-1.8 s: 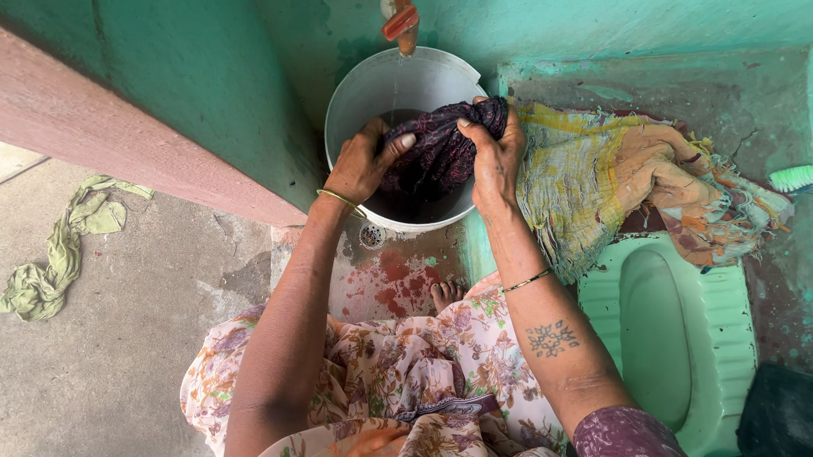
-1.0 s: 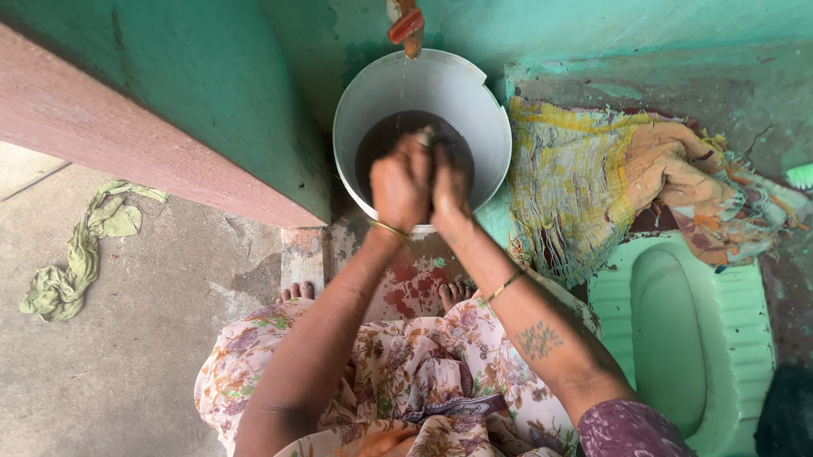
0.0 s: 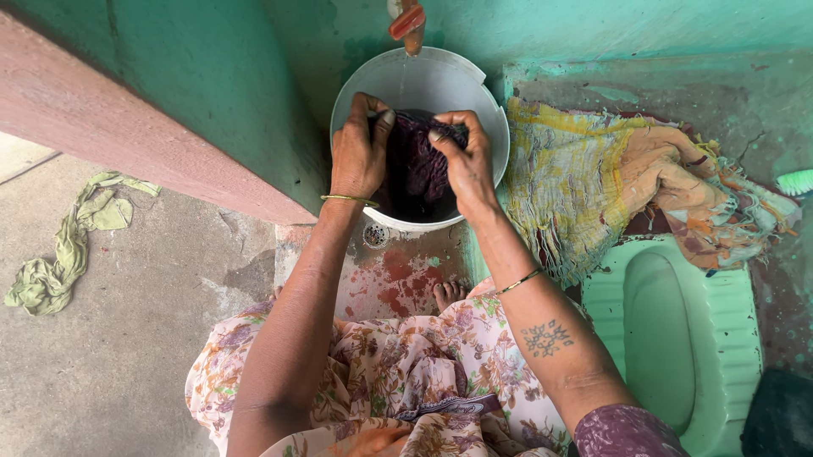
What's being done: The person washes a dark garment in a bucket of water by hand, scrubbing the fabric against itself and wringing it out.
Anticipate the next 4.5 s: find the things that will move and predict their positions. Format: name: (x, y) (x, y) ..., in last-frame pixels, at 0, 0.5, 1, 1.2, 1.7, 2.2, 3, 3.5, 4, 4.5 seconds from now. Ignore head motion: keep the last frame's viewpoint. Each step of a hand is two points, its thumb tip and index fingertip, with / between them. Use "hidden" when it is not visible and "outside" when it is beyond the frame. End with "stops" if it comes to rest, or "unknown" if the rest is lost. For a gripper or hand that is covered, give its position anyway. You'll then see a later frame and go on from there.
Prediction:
dark purple garment: (415, 163) (408, 178) (401, 193) (407, 181) (402, 190) (426, 173) (414, 176) (406, 178) (456, 163) (413, 162)
left hand: (391, 114)/(382, 111) (442, 136)/(437, 150) (391, 114)/(385, 131) (382, 103)/(381, 127) (380, 101)/(380, 126) (413, 138)/(405, 149) (399, 139)/(406, 145) (388, 131)/(387, 144) (434, 179)/(413, 171) (377, 122)/(379, 125)
right hand: (430, 136)/(438, 122) (439, 140)/(427, 162) (414, 162)/(402, 174) (421, 146)/(422, 162) (395, 175)/(394, 143) (431, 126)/(437, 134) (416, 140)/(405, 167) (411, 132)/(415, 159) (519, 89)/(508, 110) (428, 152)/(435, 124)

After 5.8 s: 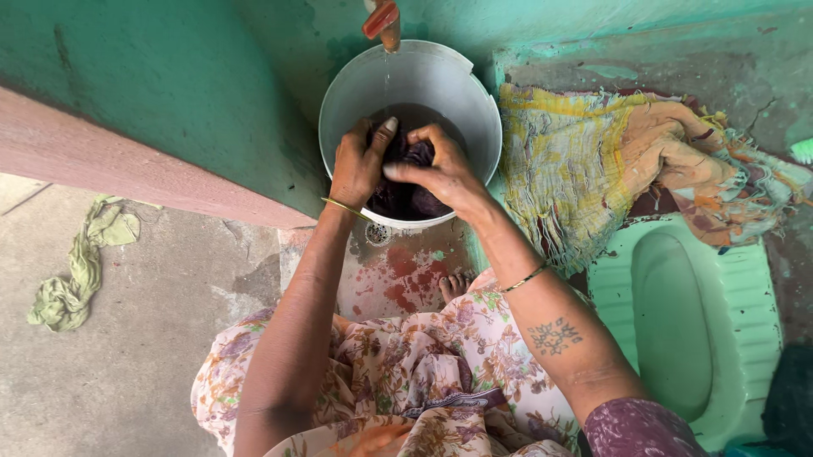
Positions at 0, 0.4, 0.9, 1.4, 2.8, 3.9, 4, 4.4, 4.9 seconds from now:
dark purple garment: (409, 175) (405, 172) (418, 154) (418, 154) (404, 167) (392, 181) (392, 180) (423, 166) (414, 166)
left hand: (389, 120)/(382, 134) (405, 129)/(390, 135) (383, 128)/(382, 118) (375, 117)/(377, 125) (384, 145)/(385, 143) (364, 111)/(375, 137) (376, 117)/(372, 142) (414, 162)/(394, 160) (386, 171)/(380, 152)
right hand: (393, 171)/(408, 147) (407, 152)/(419, 135) (424, 126)/(439, 140) (431, 115)/(452, 136) (414, 132)/(407, 161) (377, 166)/(380, 162) (384, 164)/(389, 163) (409, 140)/(410, 138) (413, 137)/(409, 139)

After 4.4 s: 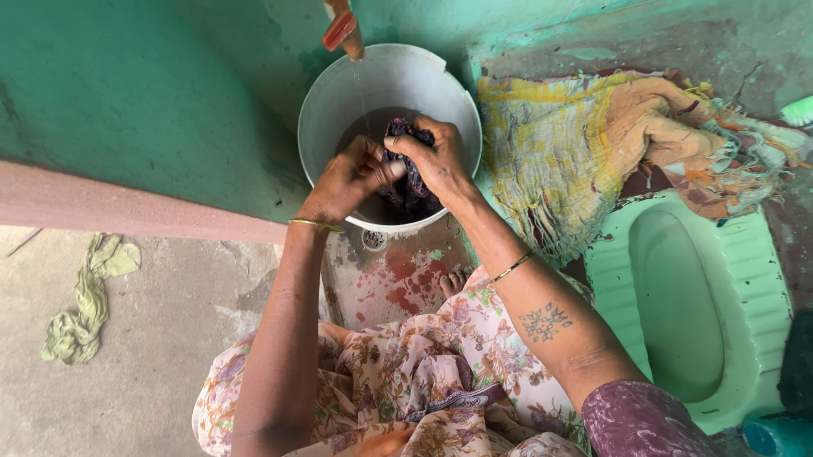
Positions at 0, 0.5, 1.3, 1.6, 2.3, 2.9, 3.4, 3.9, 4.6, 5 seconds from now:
dark purple garment: (409, 168) (401, 168) hidden hidden (380, 182) (417, 154) (376, 172) (374, 179) (371, 189) (411, 156)
left hand: (399, 165)/(380, 164) (374, 175)/(366, 157) (366, 136)/(377, 150) (393, 153)/(398, 166) (338, 108)/(356, 141) (392, 172)/(376, 164) (329, 117)/(343, 141) (390, 147)/(395, 146) (297, 126)/(323, 144) (413, 163)/(418, 169)
right hand: (393, 143)/(393, 140) (396, 139)/(392, 141) (374, 145)/(364, 146) (399, 134)/(404, 162) (362, 181)/(371, 156) (425, 117)/(427, 120) (379, 155)/(383, 158) (398, 135)/(402, 163) (392, 141)/(380, 139) (411, 137)/(411, 158)

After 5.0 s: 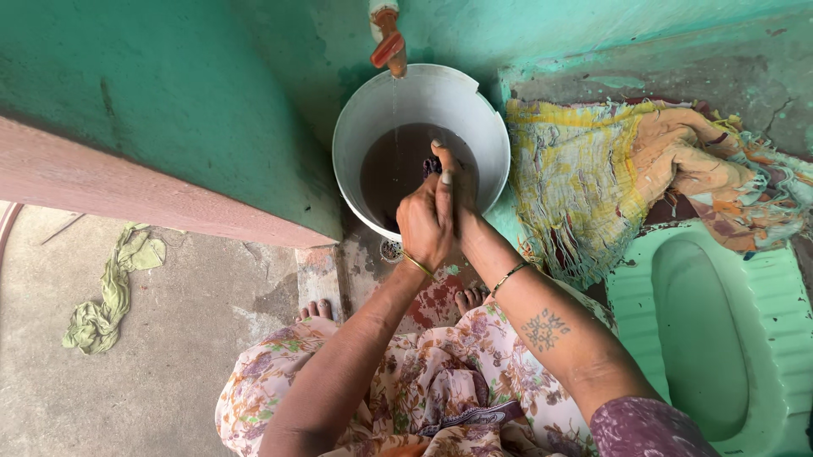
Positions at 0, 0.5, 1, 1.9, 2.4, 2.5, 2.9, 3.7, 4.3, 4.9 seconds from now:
dark purple garment: (432, 169) (400, 200) (418, 189) (408, 188) (396, 196) (394, 188) (434, 172) (399, 186) (412, 195) (407, 182)
left hand: (436, 176)/(439, 182) (351, 143)/(379, 165) (394, 151)/(398, 159) (395, 152)/(394, 157) (362, 129)/(376, 143) (348, 126)/(367, 146) (403, 163)/(393, 156) (355, 121)/(362, 122) (391, 143)/(388, 142) (338, 43)/(371, 29)
right hand: (432, 151)/(430, 172) (403, 155)/(392, 163) (443, 130)/(441, 158) (406, 167)/(408, 190) (390, 174)/(396, 154) (381, 188)/(381, 174) (448, 135)/(446, 130) (413, 159)/(404, 151) (422, 159)/(411, 162) (421, 138)/(410, 140)

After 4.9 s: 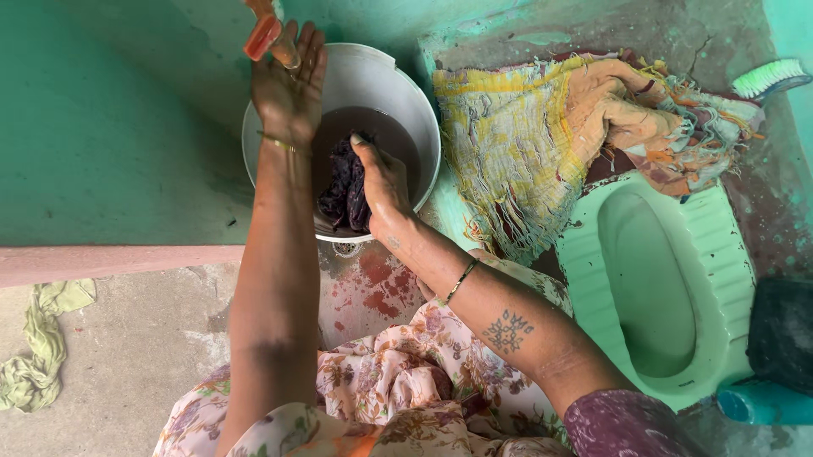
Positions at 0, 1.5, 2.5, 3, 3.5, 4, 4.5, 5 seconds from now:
dark purple garment: (347, 187) (384, 184) (367, 178) (368, 188) (367, 192) (356, 180) (332, 183) (306, 184)
left hand: (257, 42)/(293, 23) (321, 273)/(322, 223) (267, 417)/(318, 357) unknown
right hand: (355, 140)/(346, 142) (404, 130)/(392, 133) (377, 126)/(375, 128) (376, 134)/(371, 135) (372, 143)/(379, 141) (373, 132)/(373, 123) (320, 160)/(318, 151) (329, 153)/(329, 156)

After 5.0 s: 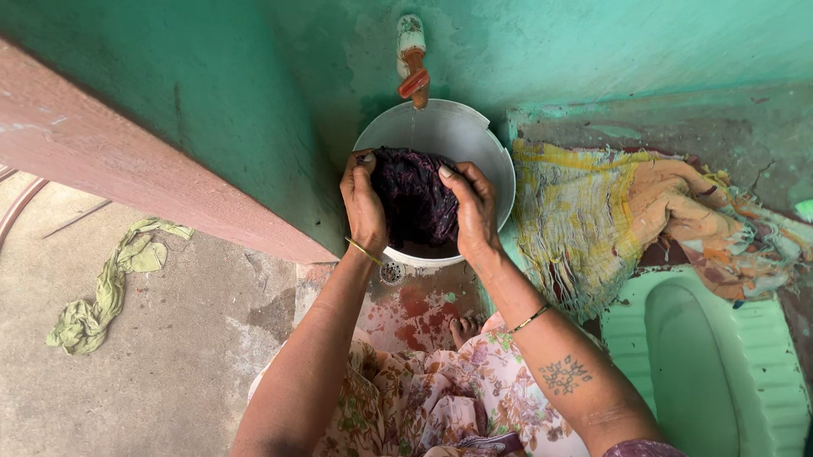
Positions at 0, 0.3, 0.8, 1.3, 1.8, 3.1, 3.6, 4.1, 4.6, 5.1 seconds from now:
dark purple garment: (413, 197) (423, 213) (426, 224) (438, 201) hidden (421, 207) (459, 210) (437, 223) (441, 217) (412, 203)
left hand: (367, 161)/(381, 151) (409, 160)/(414, 172) (412, 154)/(411, 163) (351, 148)/(387, 160) (469, 182)/(459, 196) (365, 143)/(375, 157) (480, 198)/(464, 202) (437, 168)/(428, 175) (460, 213)/(443, 186) (394, 164)/(391, 151)
right hand: (442, 174)/(439, 177) (430, 186)/(425, 206) (435, 188)/(436, 211) (486, 163)/(469, 163) (472, 172)/(460, 180) (464, 162)/(455, 193) (465, 169)/(467, 194) (449, 172)/(449, 195) (473, 154)/(457, 172) (422, 197)/(420, 177)

